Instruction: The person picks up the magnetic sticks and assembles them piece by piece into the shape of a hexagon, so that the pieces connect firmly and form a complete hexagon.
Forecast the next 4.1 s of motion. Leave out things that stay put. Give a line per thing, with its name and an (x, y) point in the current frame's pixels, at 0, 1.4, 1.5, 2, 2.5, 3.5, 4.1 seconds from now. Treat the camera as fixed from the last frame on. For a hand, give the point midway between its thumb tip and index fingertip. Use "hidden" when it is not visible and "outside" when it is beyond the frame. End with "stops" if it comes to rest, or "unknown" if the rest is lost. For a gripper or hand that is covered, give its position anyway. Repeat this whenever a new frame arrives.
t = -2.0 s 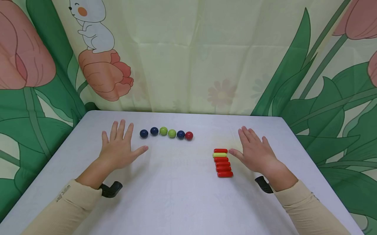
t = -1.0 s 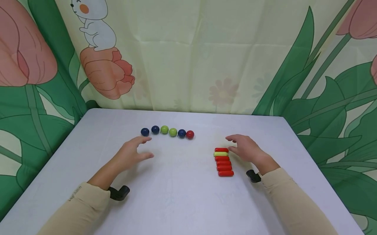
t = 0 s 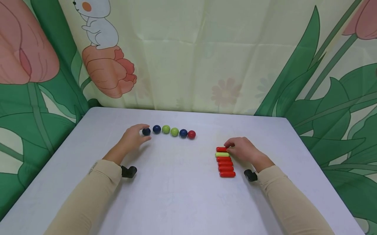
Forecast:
dark blue magnetic ball: (146, 131) (158, 148) (160, 149) (167, 154) (169, 154) (168, 156) (162, 157)
red magnetic stick: (223, 149) (200, 152) (198, 153) (190, 155) (187, 155) (178, 157) (169, 158)
left hand: (151, 132) (161, 147) (163, 149) (171, 154) (174, 154) (175, 156) (170, 160)
right hand: (228, 149) (205, 153) (203, 153) (195, 156) (191, 156) (183, 158) (185, 155)

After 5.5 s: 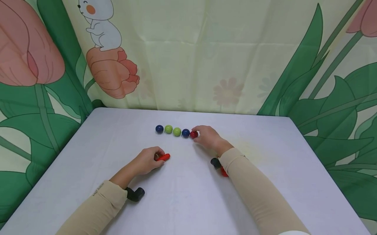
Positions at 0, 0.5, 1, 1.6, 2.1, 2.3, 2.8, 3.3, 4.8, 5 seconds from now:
red magnetic ball: (194, 134) (197, 138) (195, 145) (184, 154) (178, 155) (177, 155) (175, 155) (172, 156) (167, 154) (167, 154)
right hand: (195, 136) (198, 139) (195, 146) (183, 155) (178, 156) (177, 156) (175, 155) (178, 153) (228, 152) (227, 151)

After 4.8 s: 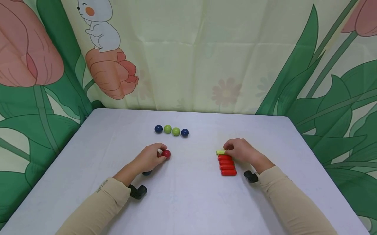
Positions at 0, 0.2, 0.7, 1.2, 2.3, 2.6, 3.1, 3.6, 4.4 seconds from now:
dark blue magnetic ball: (147, 172) (147, 172) (146, 173) (146, 173) (146, 173) (145, 173) (142, 174) (140, 175) (138, 173)
red magnetic ball: (166, 154) (165, 154) (166, 155) (165, 154) (166, 154) (165, 155) (162, 155) (158, 153) (157, 153)
lime green magnetic stick: (222, 152) (221, 151) (216, 149) (198, 148) (176, 151) (175, 153) (172, 154) (168, 152) (167, 151)
right hand: (227, 151) (226, 151) (220, 149) (203, 149) (180, 151) (179, 151) (178, 151) (183, 139) (186, 135)

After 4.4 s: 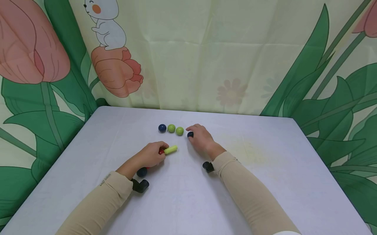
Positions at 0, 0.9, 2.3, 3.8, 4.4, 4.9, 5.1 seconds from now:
dark blue magnetic ball: (142, 172) (140, 171) (141, 172) (140, 178) stops
dark blue magnetic ball: (190, 135) (185, 145) (181, 148) (175, 146) (176, 156) (176, 156) (178, 153)
red magnetic stick: hidden hidden hidden (225, 155) (199, 151) (190, 154) (190, 153)
right hand: (190, 134) (185, 145) (202, 144) (225, 155) (200, 152) (191, 154) (191, 154)

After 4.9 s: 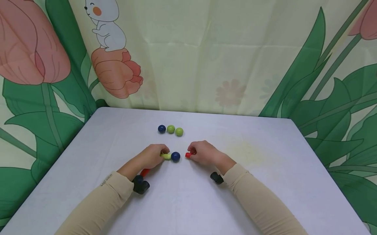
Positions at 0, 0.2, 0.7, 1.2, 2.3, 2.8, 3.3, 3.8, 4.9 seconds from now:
dark blue magnetic ball: (138, 180) (138, 179) (137, 180) (139, 182) (140, 189) (137, 190) (135, 191) (134, 192) (138, 194)
red magnetic stick: (145, 172) (145, 172) (145, 172) (146, 172) (144, 179) (141, 179) stops
red magnetic ball: hidden hidden hidden hidden (151, 164) (146, 164) (143, 165) stops
lime green magnetic stick: (166, 157) (167, 156) (167, 155) (165, 157) (162, 158) (156, 158) (153, 158) stops
dark blue magnetic ball: (176, 157) (177, 154) (176, 153) (175, 153) (173, 152) (167, 151) (163, 151) (162, 151) (160, 150)
red magnetic stick: (189, 155) (189, 154) (185, 154) (183, 154) (181, 152) (178, 150) (174, 149) (173, 150) (171, 150)
lime green magnetic ball: (179, 132) (179, 132) (179, 132) (179, 132) (179, 132) (179, 132) (179, 132) (180, 134) (183, 148)
left hand: (168, 157) (169, 157) (169, 157) (165, 158) (176, 150) (170, 150) (166, 149) (166, 150) (164, 151)
right hand: (191, 155) (190, 155) (186, 154) (185, 154) (182, 151) (186, 141) (182, 133) (180, 134) (184, 147)

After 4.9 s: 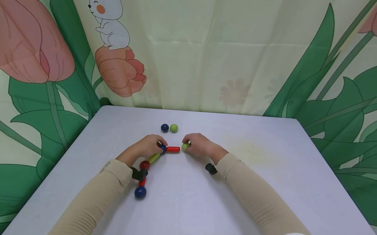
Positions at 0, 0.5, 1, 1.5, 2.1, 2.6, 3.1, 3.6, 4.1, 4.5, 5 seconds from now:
red magnetic ball: (144, 166) (143, 166) (143, 166) (141, 167) (139, 169) stops
lime green magnetic stick: (154, 158) (152, 158) (152, 158) (149, 159) (146, 160) (144, 161) stops
red magnetic stick: (173, 149) (172, 148) (172, 148) (170, 148) (165, 148) (163, 148) stops
lime green magnetic ball: (186, 147) (183, 148) (182, 147) (179, 147) (174, 146) (173, 148) stops
red magnetic stick: (235, 163) (235, 163) (235, 163) (235, 163) (235, 163) (235, 163) (235, 163) (235, 163) (235, 163) (231, 163) (222, 154)
right hand: (186, 146) (183, 147) (182, 146) (183, 147) (185, 139) (181, 133) (177, 129) (195, 134) (224, 152) (233, 161) (224, 156)

